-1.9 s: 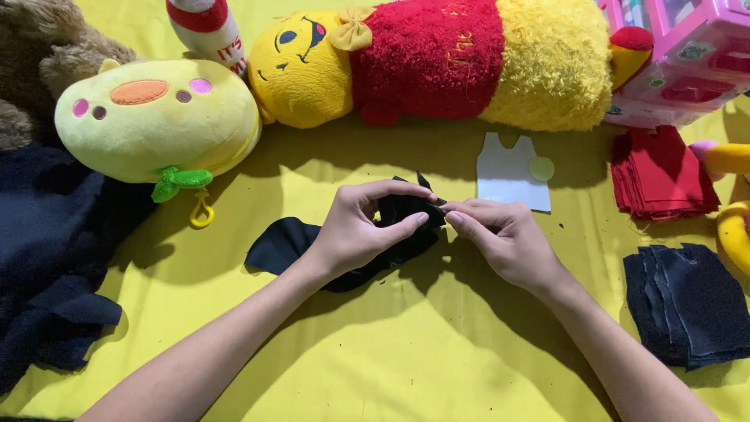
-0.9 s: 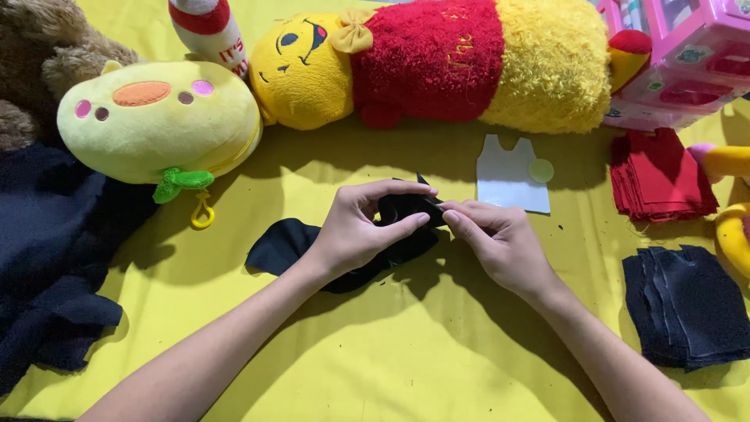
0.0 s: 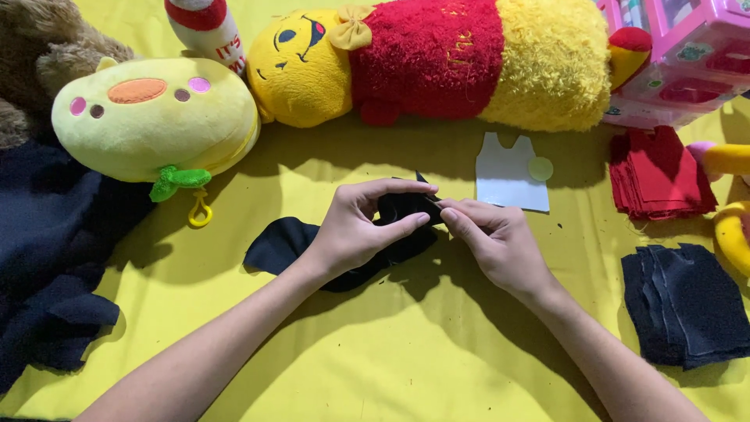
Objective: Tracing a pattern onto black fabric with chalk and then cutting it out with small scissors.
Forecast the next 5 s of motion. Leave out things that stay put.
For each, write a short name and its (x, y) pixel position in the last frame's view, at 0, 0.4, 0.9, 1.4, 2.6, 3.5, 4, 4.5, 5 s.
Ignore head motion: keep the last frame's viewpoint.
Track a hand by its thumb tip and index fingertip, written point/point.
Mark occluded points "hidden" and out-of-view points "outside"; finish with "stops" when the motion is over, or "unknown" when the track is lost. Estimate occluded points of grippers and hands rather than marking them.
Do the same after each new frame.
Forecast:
left hand: (429, 218)/(430, 183) (430, 219)/(432, 183) (430, 219)/(432, 180) (425, 206)/(424, 163) (421, 215)/(412, 161) (416, 205)/(407, 165) (416, 210)/(407, 167) (414, 209)/(401, 170) (417, 212)/(402, 171)

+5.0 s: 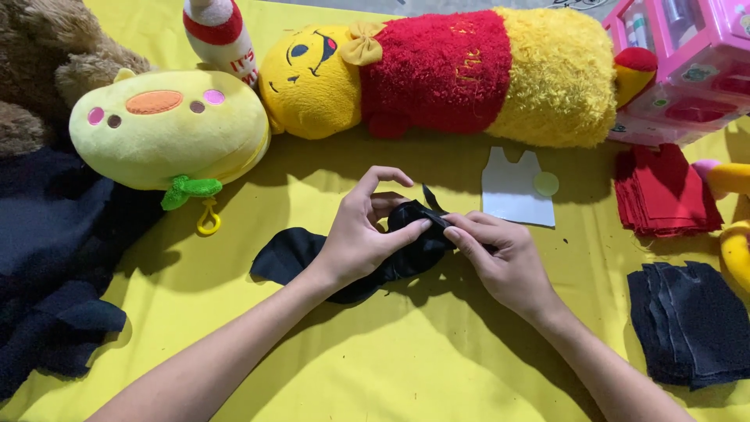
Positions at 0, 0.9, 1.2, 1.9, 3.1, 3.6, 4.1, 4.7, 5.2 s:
black fabric piece: (398, 260) (399, 260) (400, 260) (399, 260) (399, 257) (401, 261) (400, 260) (402, 258) (404, 274)
small scissors (thread snips): (444, 223) (446, 222) (446, 221) (447, 220) (449, 219) (449, 220) (448, 220) (451, 215) (465, 235)
left hand: (424, 225)/(410, 183) (424, 222)/(411, 183) (424, 222)/(408, 187) (426, 224)/(413, 186) (422, 211)/(425, 203) (429, 217)/(435, 210) (430, 217)/(435, 211) (425, 212)/(431, 203) (440, 242)/(449, 231)
right hand: (451, 232)/(436, 215) (453, 231)/(438, 212) (453, 229)/(436, 212) (454, 228)/(437, 212) (456, 227)/(440, 210) (454, 229)/(439, 211) (455, 228)/(438, 212) (461, 219)/(442, 211) (443, 240)/(434, 227)

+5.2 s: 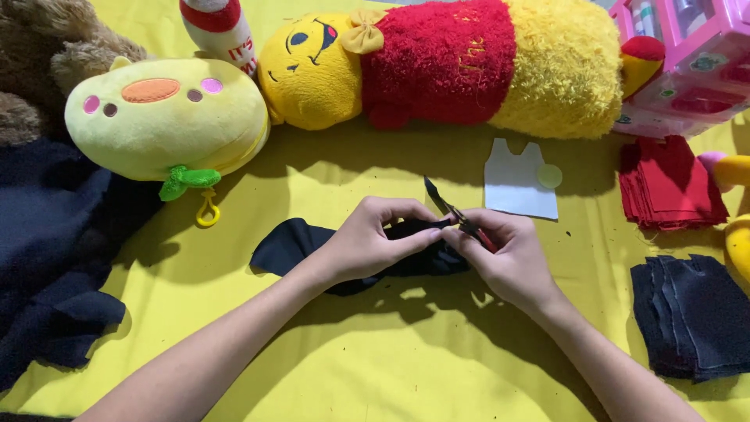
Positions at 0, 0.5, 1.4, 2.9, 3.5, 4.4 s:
black fabric piece: (404, 265) (403, 253) (388, 254) (390, 245) (395, 248) (406, 252)
small scissors (thread snips): (466, 225) (484, 215) (472, 220) (447, 220) (445, 223) (453, 238)
left hand: (441, 232)/(450, 221) (426, 227)/(430, 218) (424, 214)/(426, 205) (427, 201)/(423, 165) (434, 214)/(433, 175) (440, 218)/(439, 182)
right hand: (443, 230)/(435, 217) (461, 216)/(456, 222) (459, 221)/(447, 222) (455, 219)/(443, 252) (450, 225)/(442, 254) (456, 223)/(452, 263)

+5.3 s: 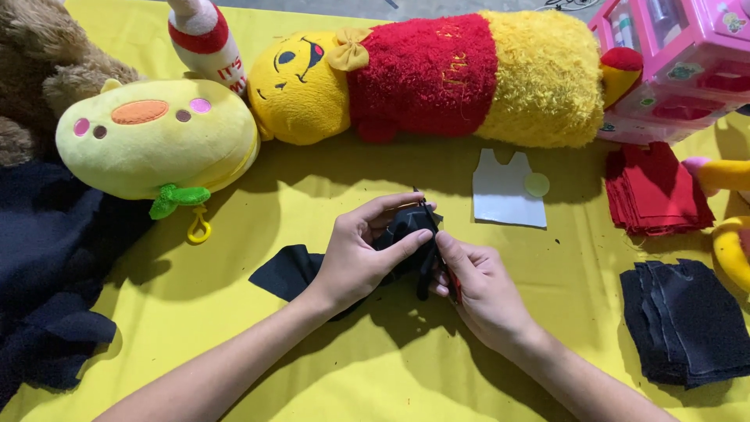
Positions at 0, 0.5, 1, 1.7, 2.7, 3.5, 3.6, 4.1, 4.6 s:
black fabric piece: (395, 270) (394, 271) (377, 258) (370, 260) (366, 266) stops
small scissors (thread snips): (439, 251) (435, 239) (435, 220) (439, 231) (440, 235) (434, 239) stops
left hand: (426, 235)/(424, 198) (432, 236)/(425, 190) (407, 207)/(403, 186) (398, 211)/(406, 194) (408, 229)/(415, 207) (410, 236)/(418, 205) (409, 231)/(418, 195) (411, 234)/(419, 216) (414, 243)/(423, 216)
right hand: (443, 237)/(444, 279) (440, 239)/(423, 259) (441, 228)/(433, 259) (448, 230)/(457, 271) (450, 233)/(463, 274) (446, 240)/(457, 276) (443, 235)/(454, 276) (439, 235)/(452, 276) (443, 243)/(454, 281)

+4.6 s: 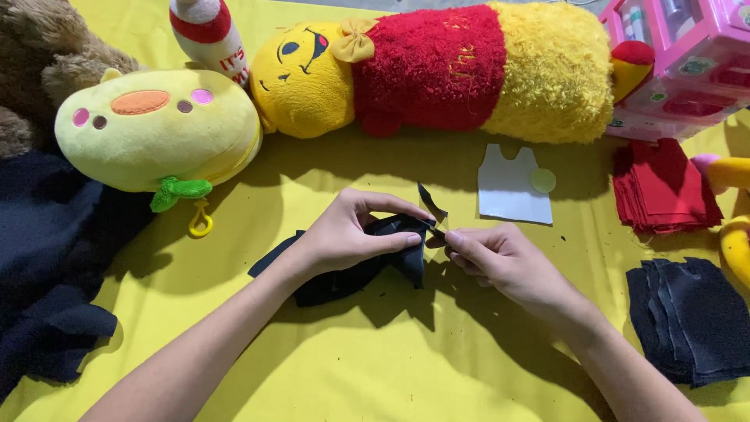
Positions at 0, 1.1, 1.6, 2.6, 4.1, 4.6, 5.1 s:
left hand: (420, 239)/(429, 211) (421, 242)/(430, 211) (416, 230)/(425, 210) (411, 214)/(413, 193) (418, 231)/(422, 205) (419, 233)/(426, 209) (420, 232)/(427, 213)

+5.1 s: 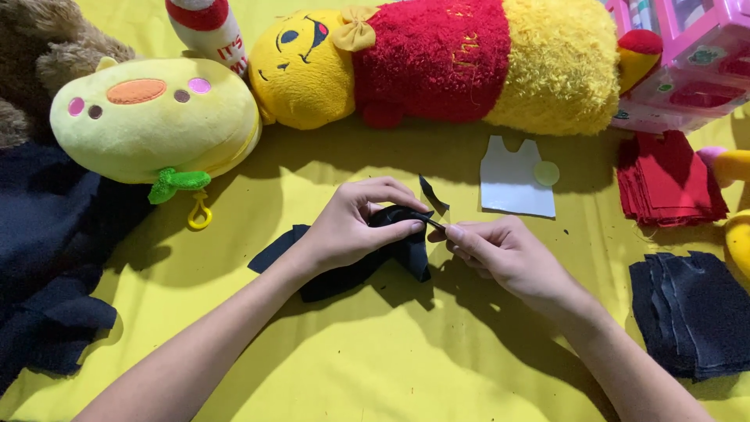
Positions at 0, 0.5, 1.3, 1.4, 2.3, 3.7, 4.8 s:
small scissors (thread snips): (442, 227) (442, 229) (442, 230) (442, 230) (440, 235) (439, 234) (466, 211)
left hand: (421, 224)/(428, 205) (419, 226)/(429, 208) (418, 227)/(428, 210) (418, 228)/(428, 210) (419, 234)/(431, 218) (420, 235)/(433, 218) (409, 199)/(407, 149)
right hand: (444, 231)/(459, 275) (446, 229)/(459, 271) (446, 234)/(456, 276) (445, 234)/(459, 274) (445, 237)/(471, 272) (447, 236)/(469, 272) (463, 218)/(445, 229)

